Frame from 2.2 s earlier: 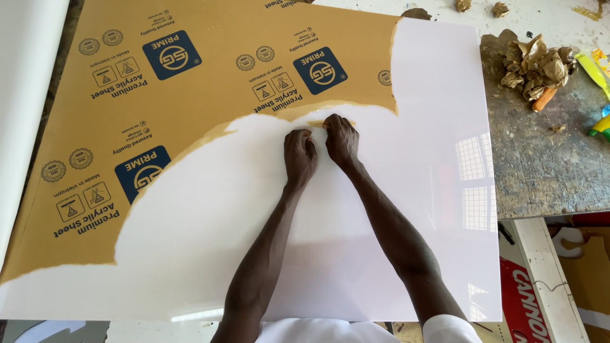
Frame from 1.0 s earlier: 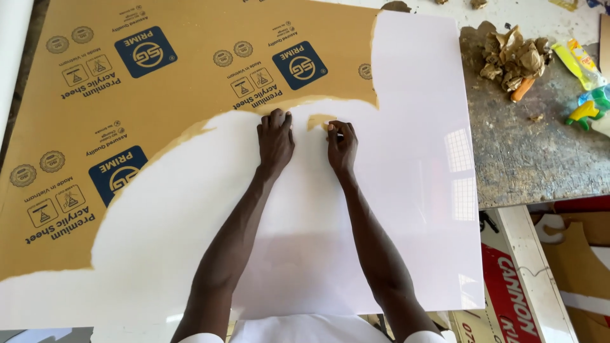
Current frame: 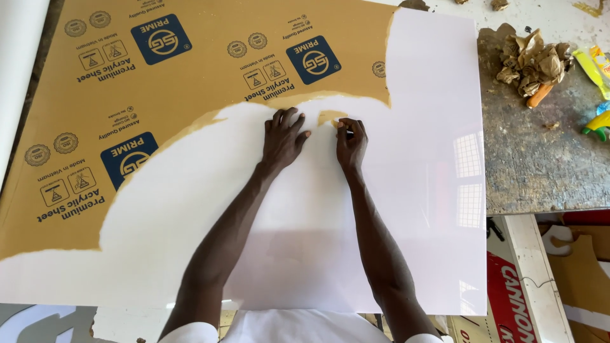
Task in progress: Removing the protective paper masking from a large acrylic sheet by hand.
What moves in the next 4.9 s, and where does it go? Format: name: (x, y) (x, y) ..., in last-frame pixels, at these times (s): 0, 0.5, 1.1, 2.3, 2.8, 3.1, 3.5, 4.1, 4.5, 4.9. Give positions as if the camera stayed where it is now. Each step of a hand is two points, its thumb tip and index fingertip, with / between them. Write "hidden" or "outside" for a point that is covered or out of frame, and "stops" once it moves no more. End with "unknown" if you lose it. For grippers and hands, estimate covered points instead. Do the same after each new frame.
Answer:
small crumpled brown paper scrap: (340, 125) (340, 124) (343, 125) (338, 129) (337, 128) (322, 131) (336, 136) (341, 152) (365, 166) (376, 86)
left hand: (310, 132)/(303, 117) (316, 132)/(309, 116) (334, 152)/(332, 133) (313, 137)/(315, 129) (318, 133)/(318, 133) (318, 133)/(319, 132) (323, 129)/(318, 125) (322, 133)/(323, 134) (326, 134)/(326, 133) (321, 128)/(316, 115)
right hand: (342, 122)/(339, 122) (343, 122)/(340, 122) (348, 122)/(342, 121) (337, 126)/(337, 130) (338, 131)/(342, 120) (330, 132)/(329, 123) (342, 136)/(341, 131) (351, 153)/(349, 151) (366, 170)/(369, 167) (424, 145)/(421, 137)

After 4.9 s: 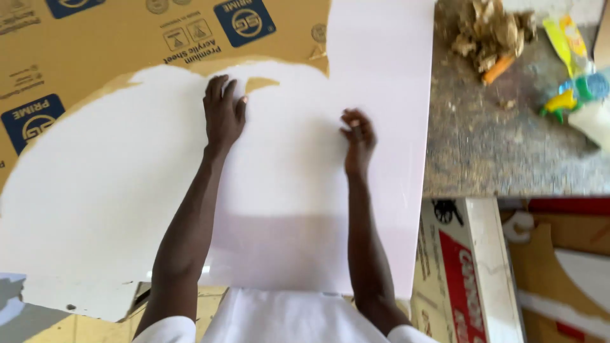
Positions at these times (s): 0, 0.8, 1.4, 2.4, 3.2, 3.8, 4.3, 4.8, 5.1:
small curved brown paper scrap: (258, 84) (258, 84) (258, 84) (258, 84) (267, 77) (249, 77) (200, 67) (273, 120) (436, 58)
left hand: (243, 97)/(236, 82) (220, 97)/(223, 85) (234, 98)/(232, 89) (236, 98)/(234, 91) (268, 78)/(272, 83) (253, 69)/(250, 72) (195, 64)/(198, 65) (269, 119)/(273, 116) (292, 106)/(295, 98)
right hand: (354, 120)/(354, 111) (235, 118)/(238, 92) (252, 103)/(260, 83) (258, 100)/(270, 81) (288, 89)/(292, 79) (281, 90)/(284, 83) (281, 95)/(282, 92) (277, 122)/(275, 116) (409, 108)/(423, 94)

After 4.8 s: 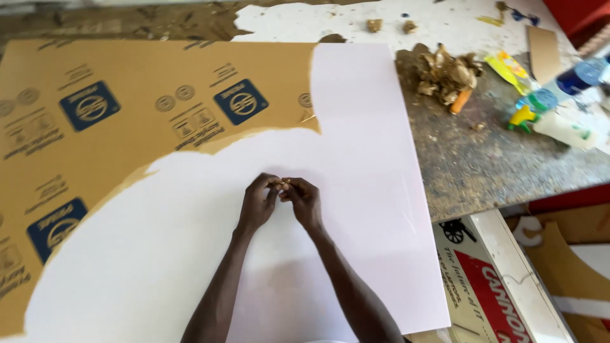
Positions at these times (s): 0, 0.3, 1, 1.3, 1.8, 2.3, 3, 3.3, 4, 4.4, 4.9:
small curved brown paper scrap: (283, 185) (410, 107) (465, 117) (465, 117) hidden hidden hidden hidden hidden hidden hidden
left hand: (279, 184)/(282, 180) (296, 168)/(297, 160) (327, 136)/(312, 135) (321, 122)/(312, 128) (326, 128)/(318, 124) (324, 161)/(326, 153) (188, 232)/(165, 225) (216, 264)/(203, 254) outside outside outside
right hand: (285, 185)/(283, 179) (399, 151)/(407, 137) (318, 156)/(321, 140) (319, 153)/(324, 139) (323, 162)/(328, 145) (326, 158)/(329, 144) (208, 247)/(201, 223) (242, 259)/(234, 241) outside outside outside

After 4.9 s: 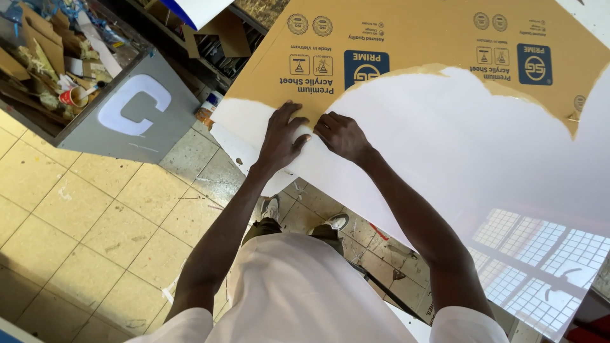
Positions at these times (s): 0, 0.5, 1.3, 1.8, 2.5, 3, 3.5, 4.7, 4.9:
large torn piece of brown masking paper: hidden hidden hidden (318, 119) (348, 80) (356, 82) (338, 70) (597, 42) (577, 92)
left hand: (309, 136)/(308, 121) (308, 133)/(307, 123) (315, 129)/(314, 130) (311, 124)/(308, 124) (319, 126)/(306, 108) (333, 78)/(334, 75) (345, 27)/(350, 22) (361, 34)/(362, 19) (371, 62)/(377, 58)
right hand: (311, 128)/(320, 132) (311, 124)/(318, 128) (336, 115)/(333, 107) (316, 125)/(313, 121) (367, 75)/(364, 71) (383, 71)/(375, 66) (342, 75)/(341, 71) outside (590, 79)/(594, 82)

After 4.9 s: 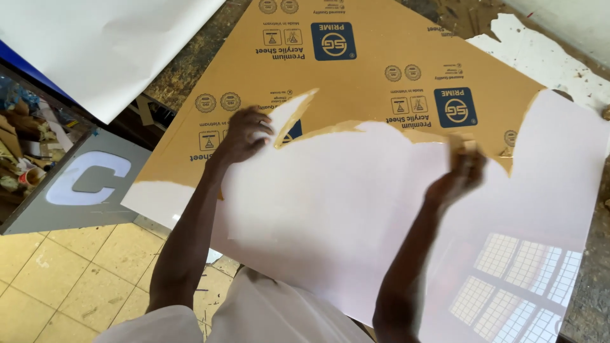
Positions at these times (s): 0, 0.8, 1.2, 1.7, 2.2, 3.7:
large torn piece of brown masking paper: (463, 152) (286, 142) (310, 130) hidden hidden hidden
narrow strip of brown masking paper: (291, 131) (289, 128) (288, 124) (334, 111) (350, 133) hidden
left hand: (269, 137)/(272, 134) (276, 127)/(273, 129) (278, 118)/(284, 113) (302, 113)/(307, 99) (298, 118)/(299, 118) (304, 92)/(304, 94)
right hand: (469, 141)/(477, 141) (279, 144)/(282, 136) (296, 125)/(298, 125) (357, 107)/(355, 110) (368, 118)/(368, 117) (350, 99)/(349, 96)

